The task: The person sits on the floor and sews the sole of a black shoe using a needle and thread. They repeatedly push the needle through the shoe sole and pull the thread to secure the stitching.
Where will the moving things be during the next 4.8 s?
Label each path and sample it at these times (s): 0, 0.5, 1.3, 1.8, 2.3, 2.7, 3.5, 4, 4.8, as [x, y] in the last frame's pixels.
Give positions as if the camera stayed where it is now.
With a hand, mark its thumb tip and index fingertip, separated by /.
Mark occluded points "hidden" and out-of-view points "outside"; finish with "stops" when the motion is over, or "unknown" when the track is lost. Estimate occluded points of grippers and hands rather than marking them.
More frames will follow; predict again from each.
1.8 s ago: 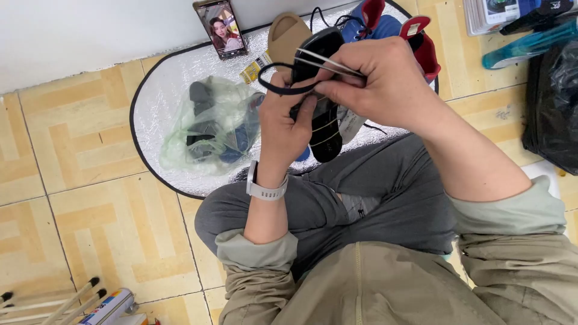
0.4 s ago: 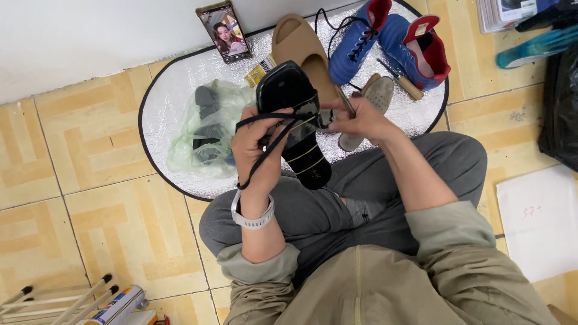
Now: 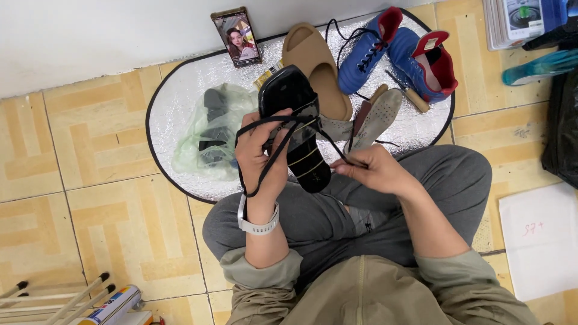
black slide sandal: [296, 126] [300, 126] [318, 140] [311, 118] [299, 105] [300, 111] [299, 117] [304, 108] [297, 119]
metal tweezers: [350, 149] [361, 192] [287, 103] [314, 61] [346, 11] [217, 238] [298, 109] [370, 118] [449, 128]
black shoelace: [273, 155] [271, 156] [272, 114] [260, 122] [250, 128] [252, 149] [256, 147] [328, 54] [246, 164]
left hand: [283, 122]/[290, 106] [288, 126]/[294, 110] [301, 116]/[297, 100] [304, 115]/[309, 96] [291, 112]/[287, 97] [292, 116]/[283, 105] [284, 108]/[282, 97] [294, 113]/[290, 96] [287, 123]/[281, 113]
right hand: [339, 169]/[336, 169] [344, 174]/[343, 155] [302, 95]/[299, 87] [237, 51]/[253, 60] [346, 81]/[294, 59] [245, 231]/[227, 229] [298, 94]/[291, 94] unknown

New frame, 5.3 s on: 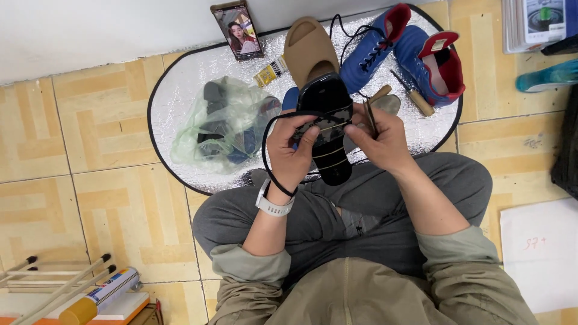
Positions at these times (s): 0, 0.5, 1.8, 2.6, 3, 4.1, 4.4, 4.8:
black slide sandal: [328, 126] [328, 111] [318, 118] [315, 129] [337, 113] [279, 157] [287, 148] [297, 148]
metal tweezers: [370, 117] [346, 123] [344, 126] [351, 123] [377, 108] [336, 160] [336, 144] [342, 153]
black shoelace: [266, 153] [270, 145] [263, 144] [290, 168] [322, 179] [393, 148] stops
left hand: [315, 125]/[311, 112] [317, 118]/[315, 106] [320, 100]/[323, 99] [347, 155]/[349, 151] [354, 201]/[368, 184] [287, 158]/[266, 144] [299, 151]/[273, 138] [314, 149]/[290, 131]
right hand: [348, 128]/[346, 111] [349, 108]/[350, 110] [331, 130]/[329, 122] [337, 133]/[336, 125] [355, 121]/[355, 108] [312, 162]/[316, 162] [318, 156]/[318, 158] [325, 156]/[326, 160]

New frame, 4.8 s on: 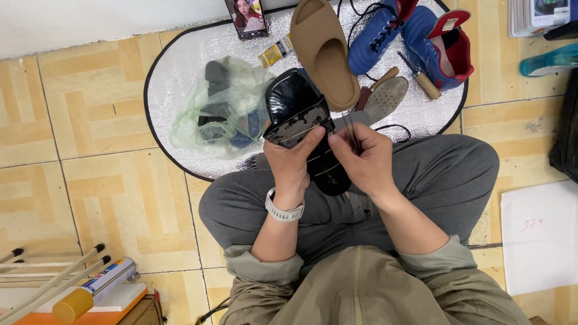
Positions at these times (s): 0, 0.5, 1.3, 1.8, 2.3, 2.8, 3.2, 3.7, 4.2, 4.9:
black slide sandal: [305, 129] [309, 129] [311, 133] [307, 134] [311, 133] [312, 132] [315, 128] [321, 129] [328, 134] [328, 102]
metal tweezers: [352, 134] [358, 124] [362, 140] [354, 136] [345, 140] [356, 127] [361, 130] [364, 132] [370, 133] [368, 103]
left hand: [324, 129]/[298, 111] [330, 137]/[301, 114] [331, 140]/[304, 120] [326, 141]/[298, 121] [331, 144]/[300, 125] [328, 140]/[272, 115] [330, 136]/[329, 132] [325, 128]/[333, 128] [345, 137]/[328, 147] [343, 105]/[318, 110]
right hand: [334, 137]/[335, 141] [338, 130]/[342, 129] [348, 126]/[350, 142] [338, 128]/[337, 125] [342, 126]/[342, 124] [340, 140]/[336, 135] [343, 141]/[338, 136] [345, 140]/[340, 138] [351, 142]/[347, 136] [354, 110]/[350, 101]

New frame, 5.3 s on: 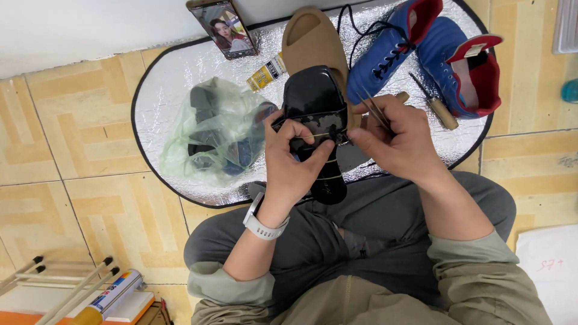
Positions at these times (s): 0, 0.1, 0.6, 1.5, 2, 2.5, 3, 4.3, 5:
black slide sandal: [317, 129] [319, 121] [316, 114] [314, 118] [311, 118] [303, 117] [314, 115] [307, 114] [306, 114]
metal tweezers: [374, 110] [364, 106] [360, 97] [350, 132] [348, 129] [338, 135] [345, 132] [344, 127] [332, 138]
left hand: [329, 138]/[310, 141] [330, 134]/[312, 137] [333, 129]/[310, 138] [328, 139]/[310, 141] [328, 139]/[309, 142] [310, 133]/[300, 142] [322, 139]/[313, 141] [315, 129]/[307, 138] [316, 128]/[309, 139]
right hand: [353, 132]/[356, 112] [344, 129]/[351, 105] [347, 115]/[352, 97] [380, 129]/[370, 125] [367, 127]/[357, 121] [359, 138]/[352, 127] [365, 138]/[359, 124] [354, 132]/[355, 121] [339, 142]/[338, 135]

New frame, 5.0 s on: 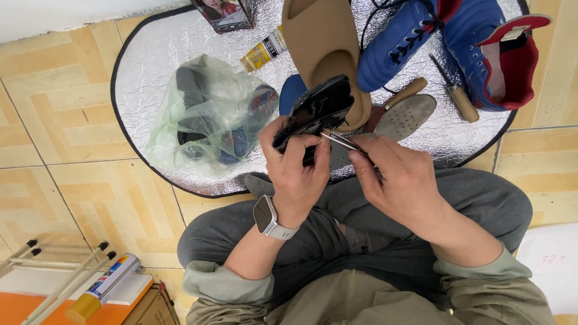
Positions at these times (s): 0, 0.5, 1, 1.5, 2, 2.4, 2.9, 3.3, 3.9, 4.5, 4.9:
black slide sandal: [314, 114] [319, 112] [319, 110] [324, 112] stops
metal tweezers: [343, 142] [336, 135] [360, 123] [348, 132] [345, 127] [395, 110] [350, 134] [383, 120] [352, 137] [513, 64] [468, 99]
black shoelace: [340, 122] [339, 120] [339, 118] [340, 121] [331, 118] [372, 78] [380, 82] [405, 82] [370, 97] [430, 102] [419, 100]
left hand: [325, 129]/[317, 142] [328, 129]/[319, 139] [327, 127]/[318, 138] [332, 130]/[323, 140] [334, 129]/[325, 139] [336, 135]/[324, 138] [336, 139]/[327, 138] [338, 136]/[327, 138] [337, 131]/[328, 142] [336, 136]/[324, 139] [335, 135]/[323, 138]
right hand: [351, 148]/[350, 139] [344, 144]/[347, 135] [377, 130]/[368, 130] [360, 138]/[361, 131] [359, 132]/[355, 130] [407, 127]/[405, 113] [369, 142]/[368, 134] [406, 127]/[401, 117] [365, 143]/[369, 141] [518, 98]/[509, 107] [493, 111]/[496, 100]

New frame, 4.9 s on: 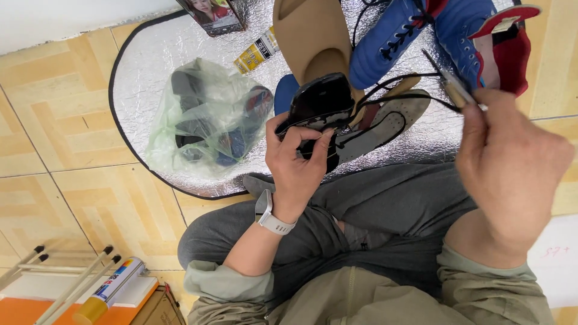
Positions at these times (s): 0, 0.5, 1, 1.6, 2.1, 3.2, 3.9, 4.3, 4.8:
black slide sandal: [319, 114] [296, 107] [313, 112] [321, 113] [322, 113] [313, 110] [312, 111] [310, 111] [294, 121]
metal tweezers: [462, 92] [519, 96] [343, 134] [343, 131] [341, 132] hidden [346, 131] [360, 117] [550, 66]
black shoelace: [411, 96] [373, 83] [373, 83] [373, 83] [373, 83] [429, 78] [407, 92] [404, 89] [413, 62]
left hand: [328, 134]/[316, 137] [308, 123]/[296, 129] [319, 132]/[309, 133] [321, 134]/[315, 135] [322, 132]/[316, 134] [322, 129]/[311, 133] [321, 133]/[310, 135] [320, 132]/[310, 135] [305, 132]/[297, 140]
right hand: [489, 104]/[491, 93] [540, 100]/[520, 93] [374, 140]/[361, 122] [372, 137]/[360, 117] [370, 136]/[359, 121] [553, 52]/[542, 49] [376, 132]/[356, 115] [402, 120]/[387, 102] [567, 76]/[565, 74]

